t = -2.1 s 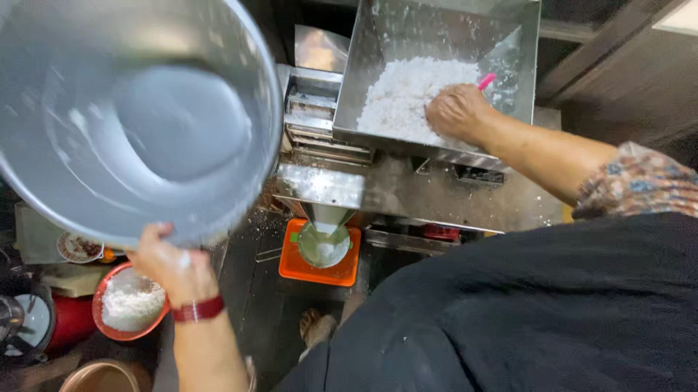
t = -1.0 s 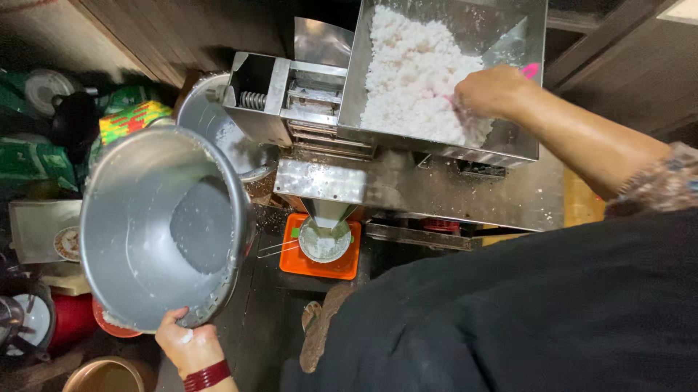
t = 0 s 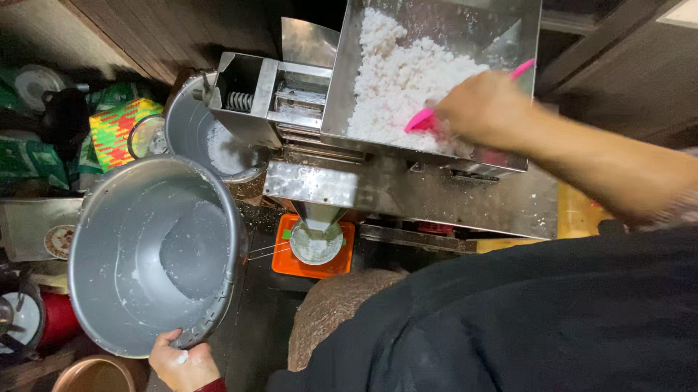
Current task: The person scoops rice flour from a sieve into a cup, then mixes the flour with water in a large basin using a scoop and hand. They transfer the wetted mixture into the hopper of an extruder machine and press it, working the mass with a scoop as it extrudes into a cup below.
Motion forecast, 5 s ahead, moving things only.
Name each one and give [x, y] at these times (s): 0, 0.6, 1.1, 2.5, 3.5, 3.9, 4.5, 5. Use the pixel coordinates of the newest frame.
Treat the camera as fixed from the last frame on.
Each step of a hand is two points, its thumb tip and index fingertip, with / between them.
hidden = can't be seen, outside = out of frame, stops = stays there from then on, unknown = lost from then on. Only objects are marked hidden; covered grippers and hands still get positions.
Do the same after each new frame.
empty grey plastic basin: [158, 256] [195, 248] [190, 254] [195, 252] [261, 329] [251, 349] [222, 351] [180, 301]
pink plastic scoop: [467, 98] [458, 50] [475, 90] [455, 90] [475, 52] [498, 88] [452, 96] [466, 54]
left hand: [200, 342]/[179, 335] [214, 331]/[201, 323] [202, 339]/[192, 329] [199, 333]/[189, 325] [262, 389]/[250, 365] outside/[242, 388] [225, 361]/[223, 362] [196, 339]/[195, 344]
right hand: [460, 120]/[470, 119] [452, 55]/[453, 57] [456, 116]/[462, 111] [448, 107]/[454, 111] [468, 68]/[464, 64] [483, 118]/[492, 113] [441, 113]/[452, 111] [454, 69]/[448, 69]

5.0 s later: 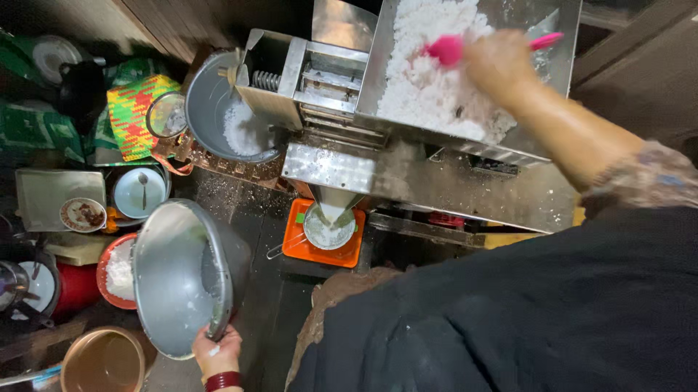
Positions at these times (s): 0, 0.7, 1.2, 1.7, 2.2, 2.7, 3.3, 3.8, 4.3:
empty grey plastic basin: [190, 279] [211, 279] [218, 289] [222, 287] [214, 288] [219, 281] [218, 291] [221, 279] [218, 255]
pink plastic scoop: [491, 46] [487, 70] [519, 64] [495, 65] [505, 78] [491, 90] [464, 72] [488, 75] hidden
left hand: [204, 317]/[203, 321] [222, 316]/[221, 317] [226, 320]/[223, 324] [227, 329]/[226, 329] [224, 332]/[222, 331] [227, 328]/[226, 328] [227, 331]/[227, 330] [226, 318]/[226, 320] [218, 310]/[215, 306]
right hand: [477, 60]/[471, 60] [476, 85]/[479, 85] [516, 84]/[495, 80] [487, 74]/[495, 75] [495, 94]/[500, 94] [494, 107]/[499, 105] [454, 90]/[457, 88] [467, 101]/[477, 98] [541, 94]/[543, 91]

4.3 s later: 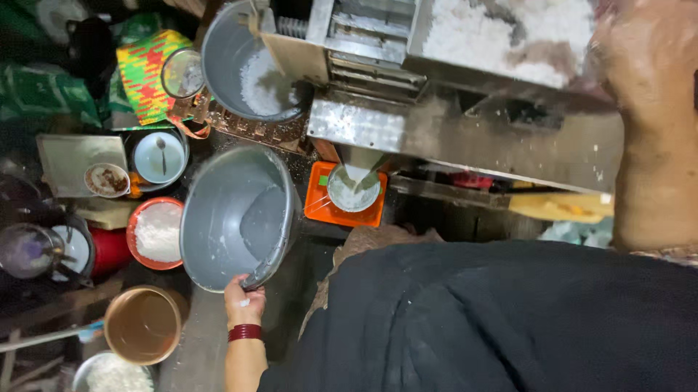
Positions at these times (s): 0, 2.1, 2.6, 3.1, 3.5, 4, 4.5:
pink plastic scoop: hidden [601, 391] [510, 279] [409, 220] [341, 163] [320, 130] [334, 131]
right hand: [599, 34]/[601, 30] [586, 356]/[578, 356] [487, 264]/[490, 259] [398, 226]/[396, 224] [340, 165]/[336, 163] [317, 115]/[314, 116] [328, 127]/[323, 128]

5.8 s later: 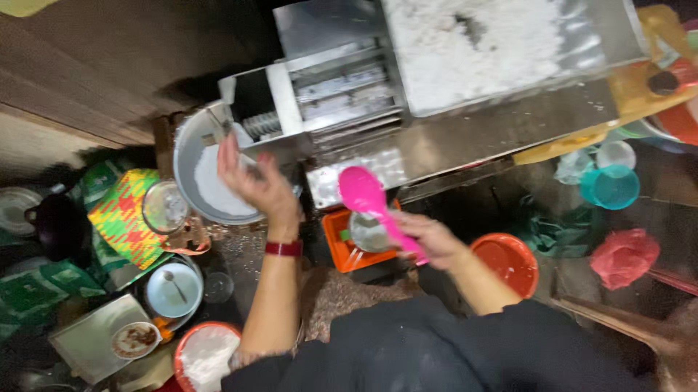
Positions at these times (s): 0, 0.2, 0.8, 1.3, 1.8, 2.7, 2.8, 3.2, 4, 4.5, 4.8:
pink plastic scoop: [382, 213] [530, 149] [469, 36] [436, 14] outside outside outside outside [432, 39] [468, 0] [554, 22]
left hand: [266, 156]/[235, 138] [371, 57]/[321, 4] [371, 73]/[345, 18] [363, 70]/[336, 13] [341, 74]/[316, 17] [366, 58]/[335, 6] [364, 56]/[334, 5] [356, 43]/[327, 12] [342, 64]/[316, 27] stops
right hand: [404, 225]/[390, 212] [555, 168]/[521, 151] [467, 47]/[466, 47] [447, 22]/[446, 22] outside unknown

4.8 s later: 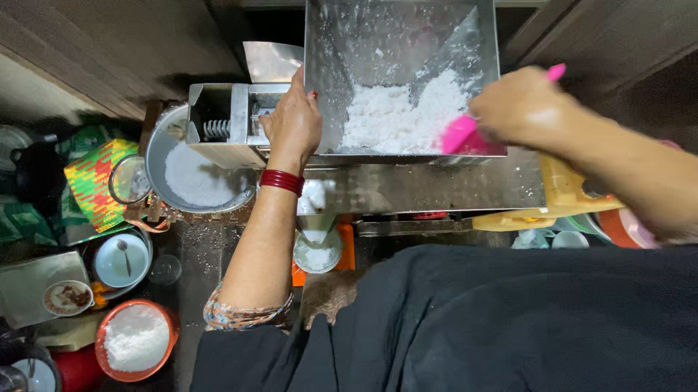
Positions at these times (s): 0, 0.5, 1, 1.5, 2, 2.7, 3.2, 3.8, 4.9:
pink plastic scoop: [499, 111] [492, 49] [443, 61] [415, 107] [402, 60] [392, 62] [421, 83] [397, 111] [428, 77]
right hand: [488, 116]/[498, 115] [482, 62]/[488, 64] [440, 77]/[447, 78] [406, 125]/[413, 124] [405, 73]/[408, 76] [386, 79]/[387, 73] [419, 95]/[421, 92] [387, 126]/[396, 125] [417, 90]/[422, 91]

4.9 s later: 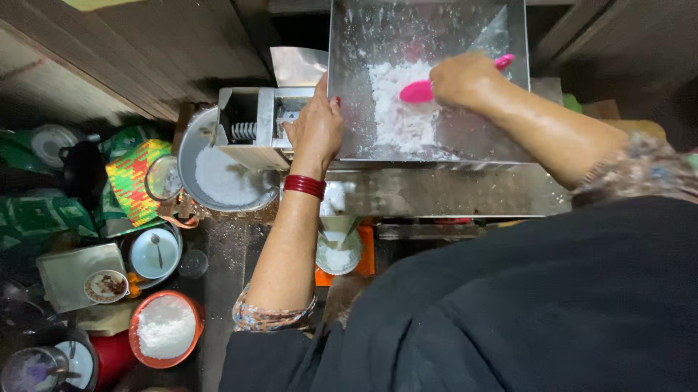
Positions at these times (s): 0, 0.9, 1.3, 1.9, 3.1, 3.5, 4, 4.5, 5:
pink plastic scoop: [455, 79] [436, 104] [411, 114] [428, 84] [468, 82] [437, 102] [419, 111] [430, 105] [438, 98]
right hand: [443, 93]/[448, 94] [428, 121]/[427, 117] [408, 129]/[416, 127] [425, 102]/[424, 92] [456, 102]/[460, 101] [426, 118]/[431, 118] [407, 124]/[409, 124] [422, 120]/[421, 118] [435, 118]/[435, 117]

